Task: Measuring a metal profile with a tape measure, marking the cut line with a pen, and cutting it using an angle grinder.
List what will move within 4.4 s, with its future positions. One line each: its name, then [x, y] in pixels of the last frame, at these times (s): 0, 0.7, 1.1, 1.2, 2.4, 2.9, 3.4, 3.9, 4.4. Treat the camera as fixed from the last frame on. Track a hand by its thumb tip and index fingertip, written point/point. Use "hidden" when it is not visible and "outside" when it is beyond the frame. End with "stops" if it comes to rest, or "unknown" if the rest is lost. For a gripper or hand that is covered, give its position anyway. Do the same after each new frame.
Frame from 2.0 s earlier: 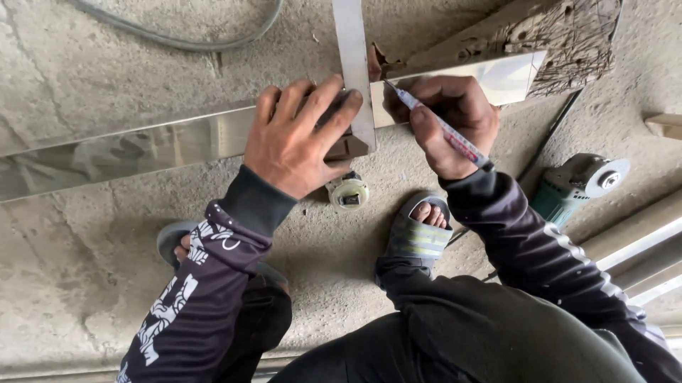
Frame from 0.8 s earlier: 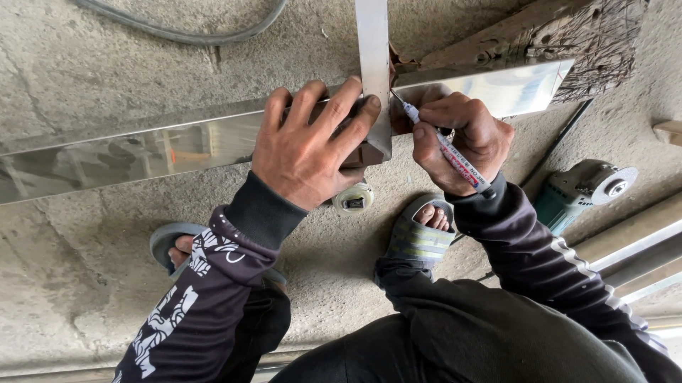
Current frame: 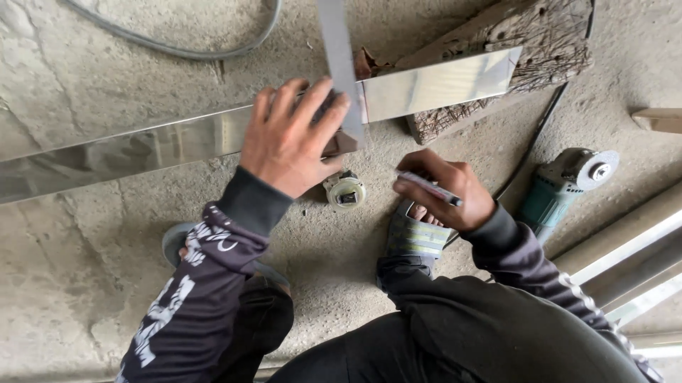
long shiny metal profile: [237, 131] [233, 142] [242, 171] [238, 167] hidden hidden hidden [193, 216] [215, 183]
try square with brown handle: [343, 77] [297, 86] stops
white marker pen: [428, 188] [441, 205] [482, 234] [490, 227] outside outside outside [643, 165] [622, 213]
left hand: [338, 154]/[335, 98] [318, 158]/[314, 93] [324, 137]/[303, 133] [322, 137]/[301, 134] unknown
right hand: [400, 187]/[403, 176] [426, 211]/[430, 190] [463, 222]/[460, 206] [471, 222]/[470, 204] outside unknown

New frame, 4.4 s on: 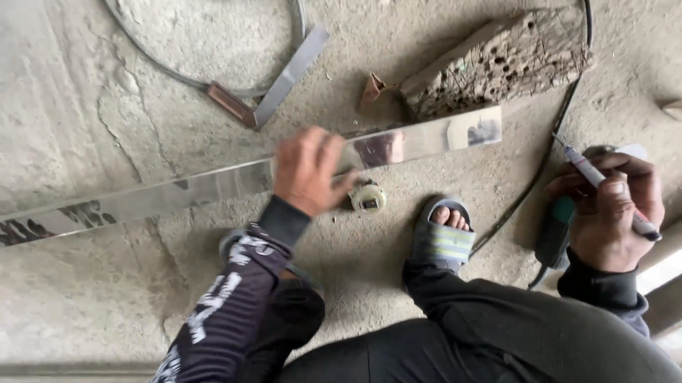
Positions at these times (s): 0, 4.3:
long shiny metal profile: [250, 178] [412, 91]
white marker pen: [605, 186] [570, 210]
left hand: [357, 172]/[335, 137] [412, 148]/[416, 131]
right hand: [615, 178]/[601, 167] [583, 222]/[582, 193]

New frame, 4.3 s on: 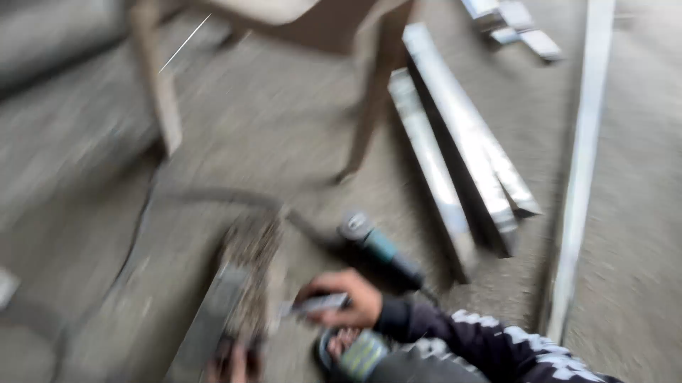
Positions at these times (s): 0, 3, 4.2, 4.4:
long shiny metal profile: [208, 330] outside outside outside
white marker pen: [318, 305] [261, 342] stops
left hand: [252, 351]/[236, 346] outside outside outside
right hand: [310, 318]/[300, 301] [337, 293]/[328, 284] [244, 337]/[196, 318] [210, 314]/[204, 310]

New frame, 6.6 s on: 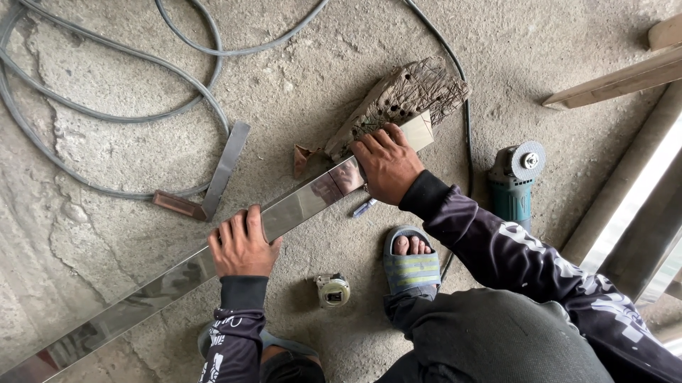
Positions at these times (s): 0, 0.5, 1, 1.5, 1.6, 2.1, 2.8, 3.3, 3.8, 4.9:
long shiny metal profile: [224, 251] [222, 252] [223, 251] [224, 251] [224, 250] [212, 239] [208, 242] [217, 230] [204, 231] [199, 235]
left hand: [276, 235]/[253, 206] [276, 236]/[253, 207] [278, 229]/[252, 206] [277, 232]/[252, 207] [276, 231]/[253, 206] [269, 230]/[249, 196] [266, 240]/[255, 207] [267, 226]/[245, 189] [262, 196]/[236, 188] [260, 195]/[235, 189]
right hand: [358, 160]/[354, 149] [363, 160]/[355, 149] [366, 163]/[355, 149] [363, 161]/[355, 149] [361, 162]/[355, 150] [349, 163]/[336, 138] [365, 186]/[349, 151] [343, 179]/[331, 141] [336, 175]/[341, 140] [335, 164]/[338, 138]

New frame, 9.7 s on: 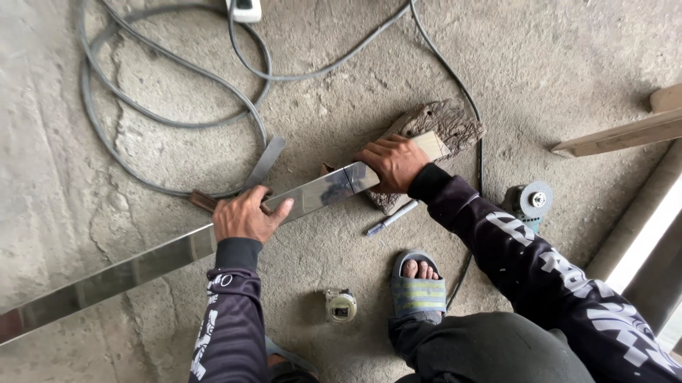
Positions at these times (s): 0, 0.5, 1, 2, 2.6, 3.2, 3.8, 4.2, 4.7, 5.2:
long shiny metal profile: [226, 234] [319, 198] [306, 189] [240, 224] [251, 219] [254, 214] stops
teal angle grinder: [530, 209] [530, 209] [530, 209] [530, 209] [524, 232] stops
left hand: [289, 203]/[267, 194] [278, 195]/[278, 182] [288, 210]/[273, 183] [287, 233]/[265, 201] [288, 231]/[261, 200] [286, 226]/[261, 198] stops
right hand: [366, 184]/[364, 160] [402, 195]/[370, 156] [340, 179]/[326, 142] [529, 263]/[568, 254] [496, 244]/[531, 233] stops

